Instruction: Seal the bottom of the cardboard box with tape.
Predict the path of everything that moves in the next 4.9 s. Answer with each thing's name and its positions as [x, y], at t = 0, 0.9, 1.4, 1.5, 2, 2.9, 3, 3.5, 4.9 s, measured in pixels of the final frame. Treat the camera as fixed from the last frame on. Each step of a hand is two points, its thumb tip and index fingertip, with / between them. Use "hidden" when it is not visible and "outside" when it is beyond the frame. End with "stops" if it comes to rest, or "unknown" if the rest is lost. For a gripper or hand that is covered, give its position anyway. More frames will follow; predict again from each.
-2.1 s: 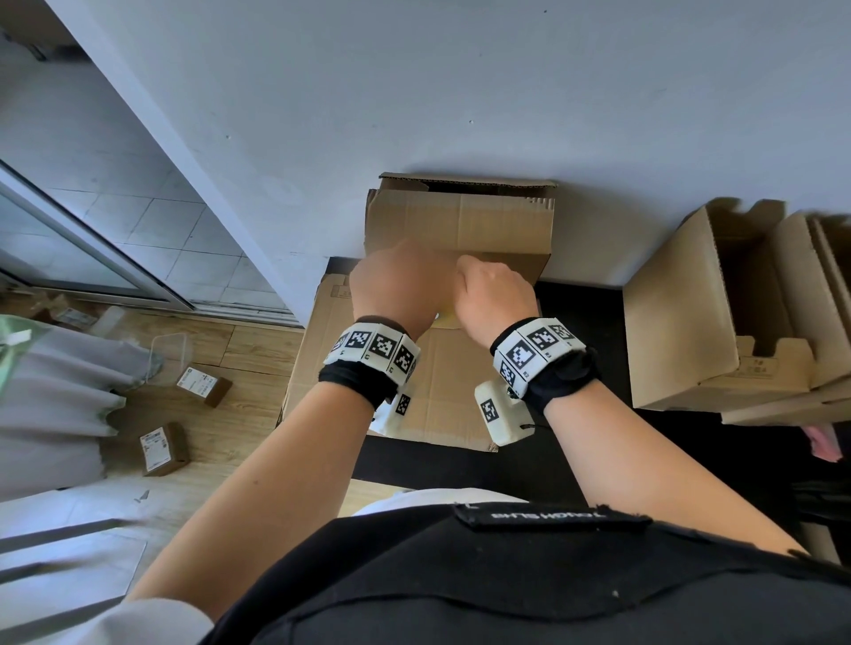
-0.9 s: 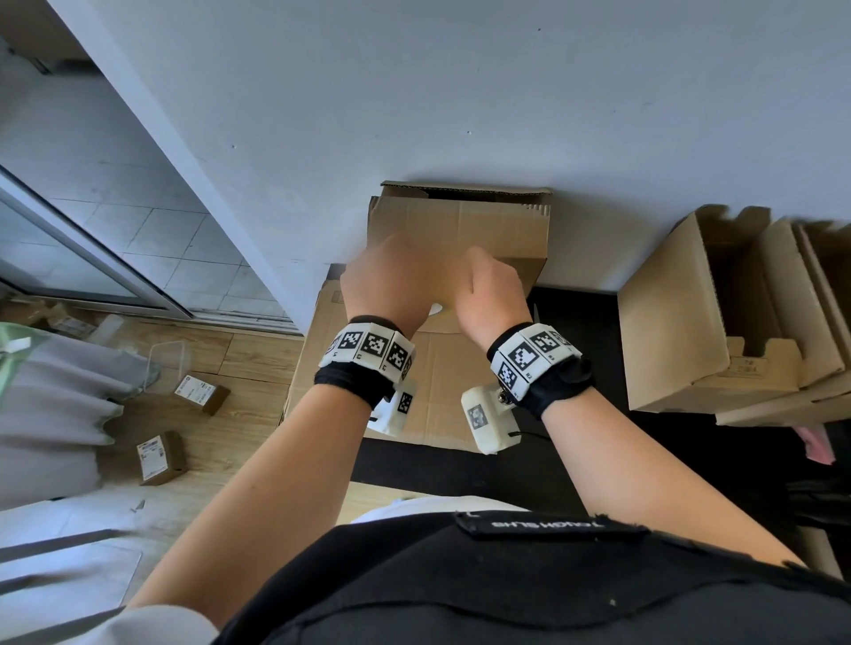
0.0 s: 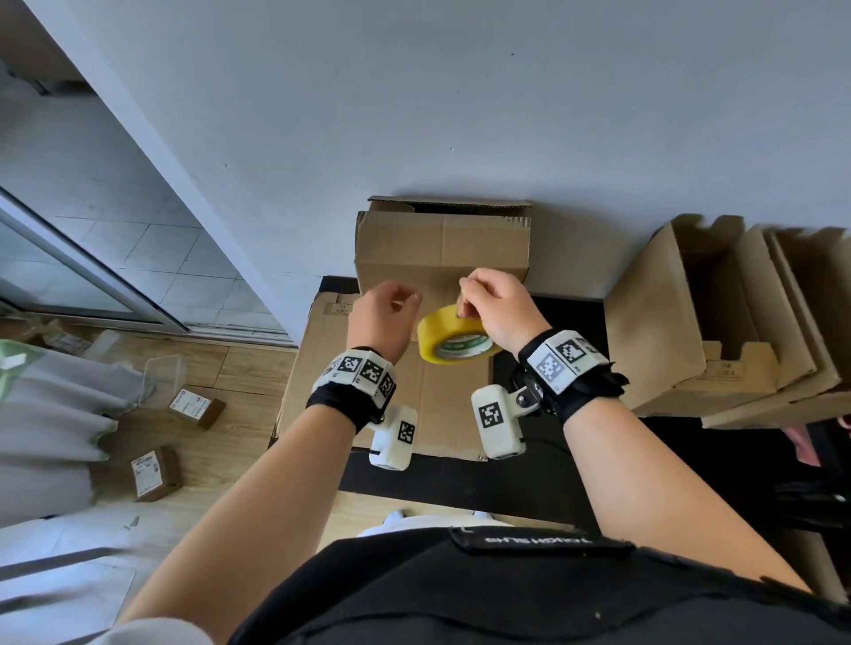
yellow tape roll: [455, 335] [486, 352] [557, 277] [557, 286] [610, 301] [615, 279] [596, 273] [575, 254] [542, 258]
left hand: [417, 297]/[420, 302] [492, 287]/[477, 306] [492, 198]/[492, 224] [488, 187]/[489, 213] [496, 123]/[498, 146] [366, 137]/[376, 156] [338, 154]/[349, 167] [382, 225]/[355, 190] [350, 211]/[346, 204]
right hand: [465, 281]/[468, 310] [502, 301]/[487, 330] [528, 242]/[582, 290] [539, 238]/[588, 286] [593, 240]/[649, 282] [572, 242]/[626, 285] [551, 233]/[611, 277] [535, 214]/[602, 254] [496, 223]/[559, 243]

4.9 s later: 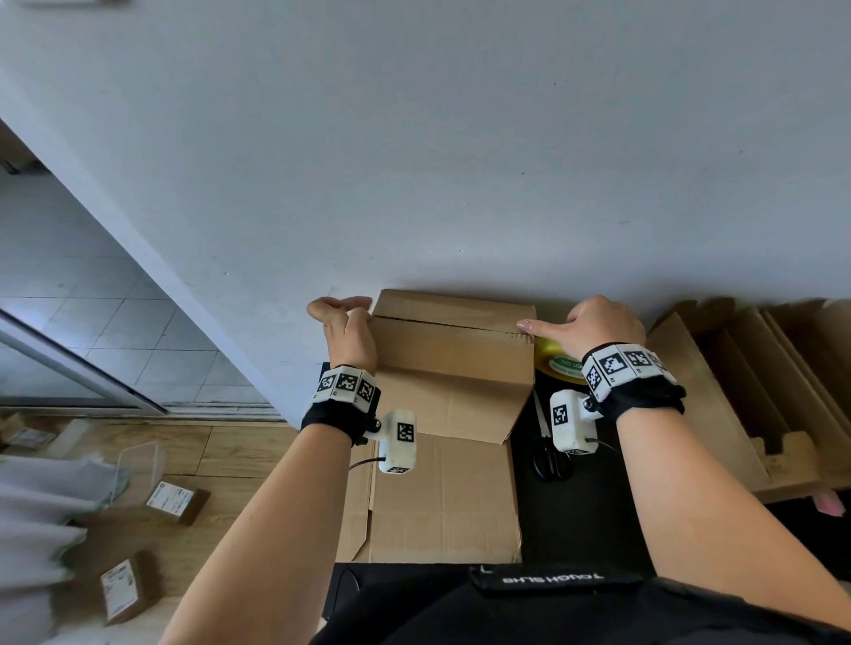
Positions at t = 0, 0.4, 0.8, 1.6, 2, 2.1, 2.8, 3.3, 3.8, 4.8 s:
left hand: [362, 319]/[354, 306] [367, 325]/[351, 308] [367, 317]/[357, 303] [352, 293]/[349, 310] [352, 301]/[345, 309] [351, 300]/[346, 310] [358, 302]/[344, 312] [342, 316]/[354, 325] [348, 299]/[355, 317] [371, 300]/[368, 321]

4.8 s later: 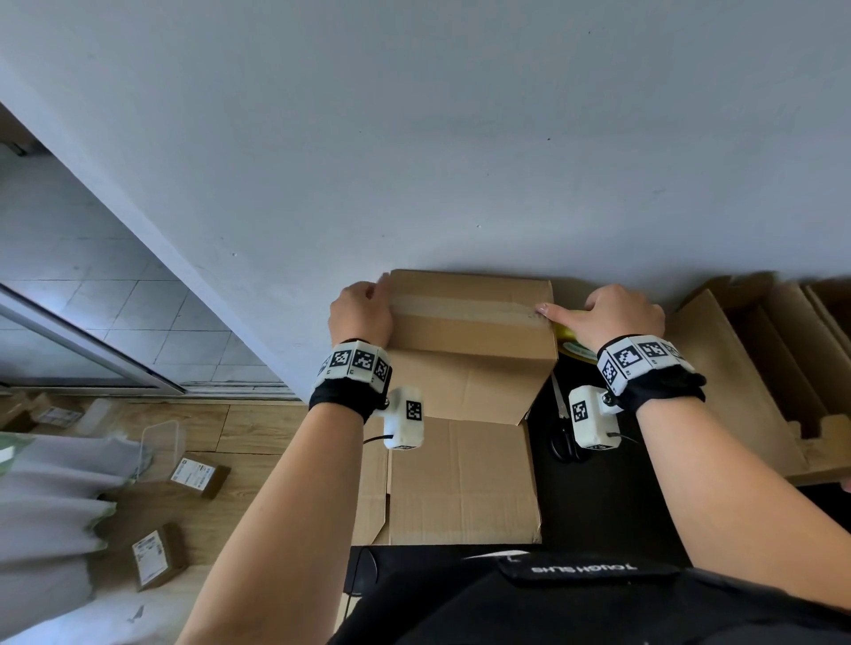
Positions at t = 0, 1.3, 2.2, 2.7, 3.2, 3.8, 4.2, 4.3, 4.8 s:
brown cardboard box: [469, 346] [468, 347] [454, 348] [458, 346] [457, 344] [459, 343] [454, 340] stops
yellow tape roll: [576, 343] [575, 322] hidden hidden [590, 329] [596, 355] [601, 372] stops
black-handled scissors: [562, 423] [562, 423] [562, 423] [562, 423] [562, 423] [562, 423] [562, 423] [562, 423] [577, 413]
left hand: [384, 281]/[381, 302] [431, 310]/[415, 277] [494, 315]/[485, 282] [519, 318]/[516, 288] [562, 313]/[508, 277] [559, 319]/[510, 281] stops
right hand: [535, 305]/[597, 332] [537, 305]/[579, 323] [568, 300]/[578, 320] [572, 309]/[577, 327] [569, 315]/[574, 325] [567, 313]/[568, 324] [621, 372]/[613, 375] [577, 412]/[581, 416] [563, 439]/[572, 439]

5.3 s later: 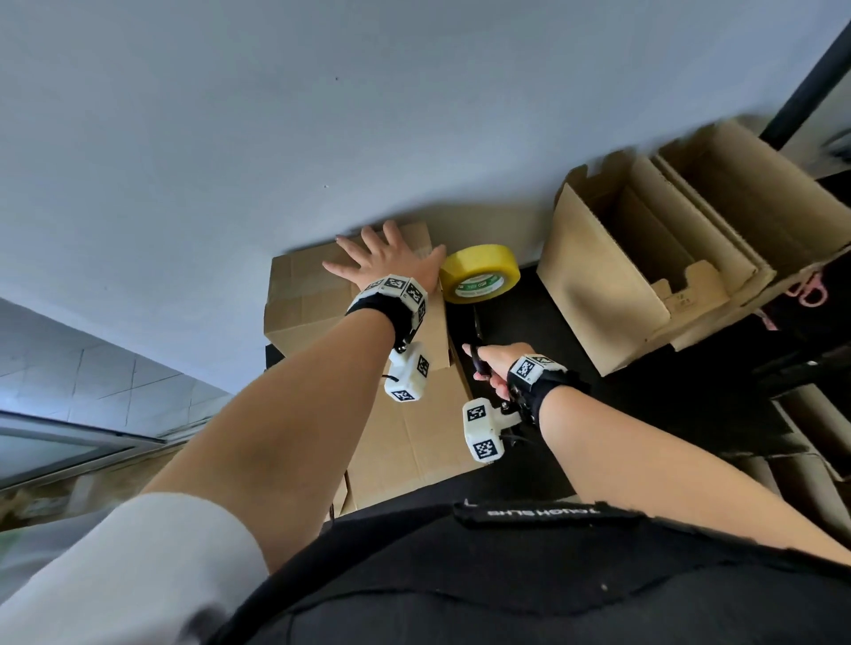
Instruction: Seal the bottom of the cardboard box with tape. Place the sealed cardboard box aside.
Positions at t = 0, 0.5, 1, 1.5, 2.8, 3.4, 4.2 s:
brown cardboard box: [348, 299] [350, 303] [352, 311] [352, 314] [357, 323] [377, 276] [496, 200]
black-handled scissors: [479, 346] [486, 338] [478, 334] [484, 337] hidden hidden [485, 374]
left hand: [441, 247]/[386, 228] [440, 250]/[387, 233] [439, 266]/[389, 240] [438, 284]/[389, 249] [313, 299]/[258, 322] [231, 221]/[249, 293] [342, 286]/[323, 242]
right hand: [466, 352]/[479, 369] [489, 326]/[483, 370] [463, 312]/[472, 354] [461, 332]/[477, 361] [432, 278]/[430, 294] [468, 205]/[457, 242] [672, 225]/[694, 197]

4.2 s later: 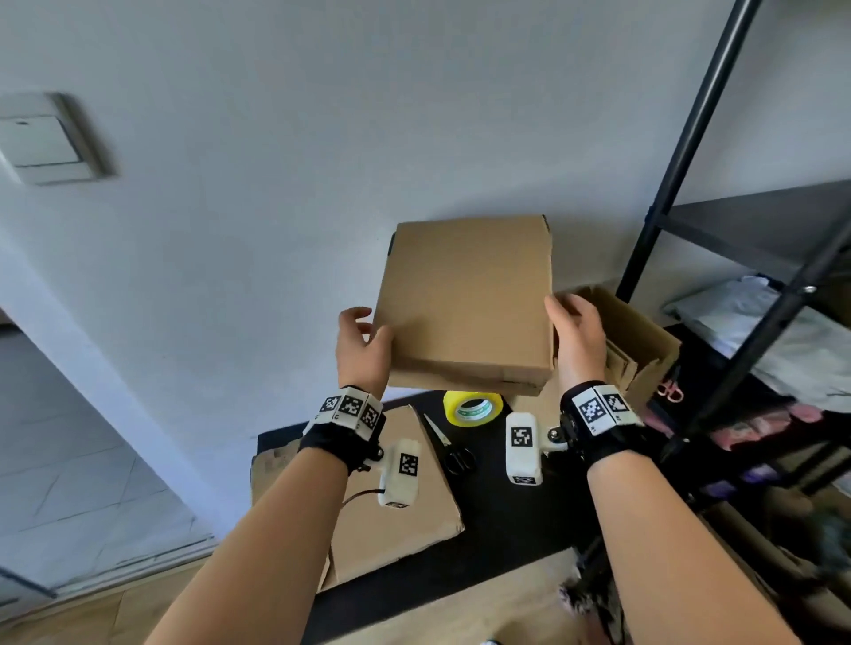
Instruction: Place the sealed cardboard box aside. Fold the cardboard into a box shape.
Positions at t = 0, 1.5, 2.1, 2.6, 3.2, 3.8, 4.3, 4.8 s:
brown cardboard box: [468, 301] [517, 348] [510, 345] [498, 373] stops
yellow tape roll: [472, 406] [464, 404] [441, 412] [452, 406] [440, 409] [422, 468] [534, 484] [548, 471]
left hand: [387, 330]/[373, 312] [461, 410]/[454, 380] [436, 395]/[422, 406] [452, 393]/[430, 404] [437, 396]/[422, 411] [404, 442]/[399, 470] [418, 471]/[416, 480] [423, 470]/[422, 477]
right hand: [549, 299]/[561, 296] [523, 350]/[542, 329] [511, 362]/[521, 349] [492, 411]/[498, 408] [460, 397]/[460, 364] [402, 499]/[418, 489] [491, 494]/[511, 500] [489, 487]/[517, 457]

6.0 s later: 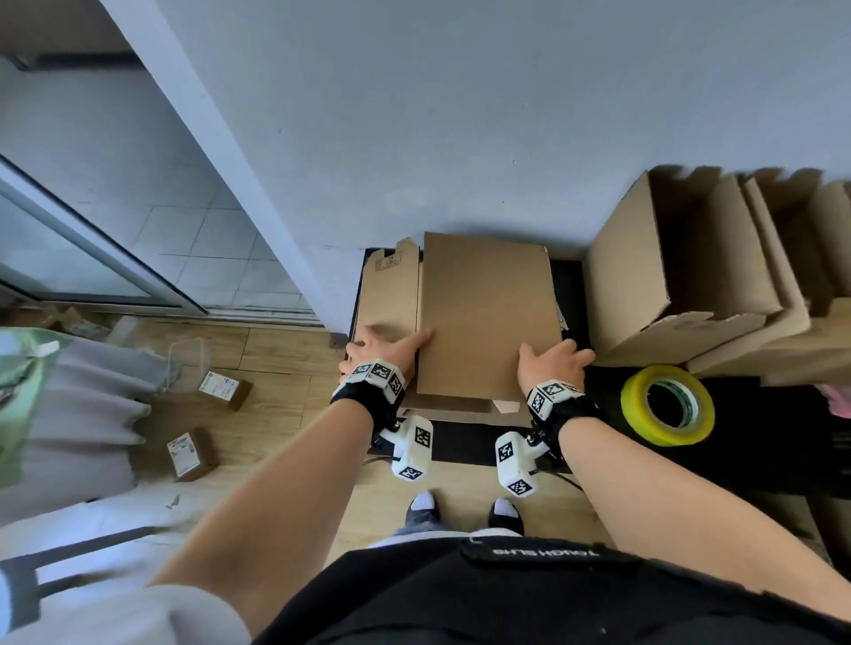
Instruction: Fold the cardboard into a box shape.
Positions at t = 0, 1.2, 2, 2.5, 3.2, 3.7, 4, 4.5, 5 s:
foldable brown cardboard carton: [459, 319] [487, 287] [503, 261] [495, 269] [487, 259] stops
left hand: [435, 325]/[369, 329] [423, 300]/[419, 284] [443, 247]/[428, 271] [428, 245]/[443, 251] [437, 227]/[419, 219] [440, 248]/[413, 209] [440, 247]/[408, 206] [446, 249]/[407, 193] [473, 245]/[448, 214]
right hand: [527, 348]/[562, 353] [566, 333]/[577, 296] [617, 223]/[631, 226] [540, 252]/[536, 254] [548, 236]/[566, 225] [541, 249]/[553, 242] [546, 243]/[575, 154] [535, 254]/[531, 223] [520, 251]/[530, 222]

